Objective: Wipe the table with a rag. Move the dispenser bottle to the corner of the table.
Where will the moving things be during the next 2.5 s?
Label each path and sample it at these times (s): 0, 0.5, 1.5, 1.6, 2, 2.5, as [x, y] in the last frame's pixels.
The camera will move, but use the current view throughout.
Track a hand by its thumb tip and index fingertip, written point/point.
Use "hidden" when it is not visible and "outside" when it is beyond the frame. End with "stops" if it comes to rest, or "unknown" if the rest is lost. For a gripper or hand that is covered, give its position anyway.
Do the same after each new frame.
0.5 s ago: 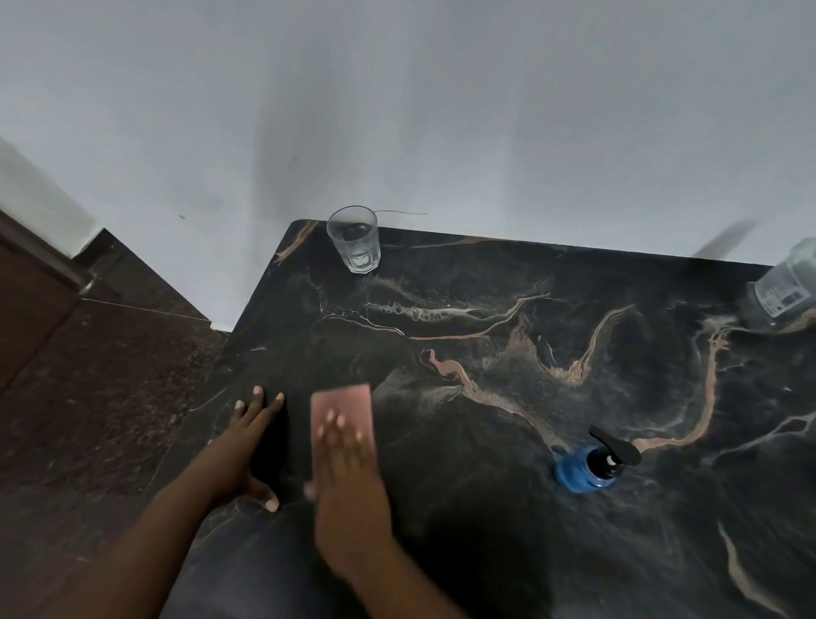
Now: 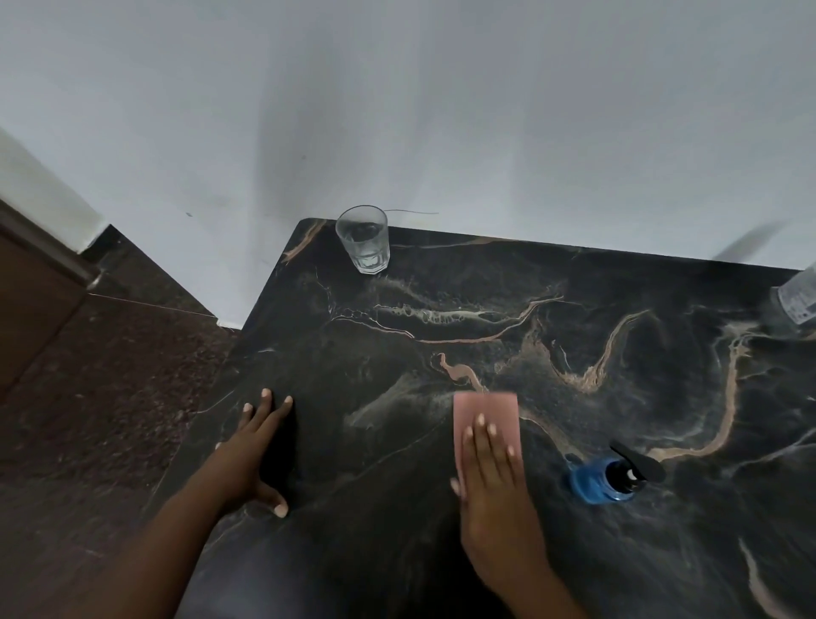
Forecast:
pink folded rag: [487, 440] [429, 383] [401, 428] stops
blue pump dispenser bottle: [608, 479] [608, 479] [601, 477] [604, 480] [556, 418] [571, 294]
left hand: [289, 516]/[279, 392] [288, 514]/[282, 391] [648, 549]/[622, 455] [642, 529]/[636, 474] [573, 444]/[584, 424] [584, 310]/[569, 274]
right hand: [456, 475]/[474, 427] [393, 404]/[423, 364] [617, 544]/[650, 473] [611, 532]/[622, 460] [565, 453]/[561, 397] [579, 322]/[583, 275]

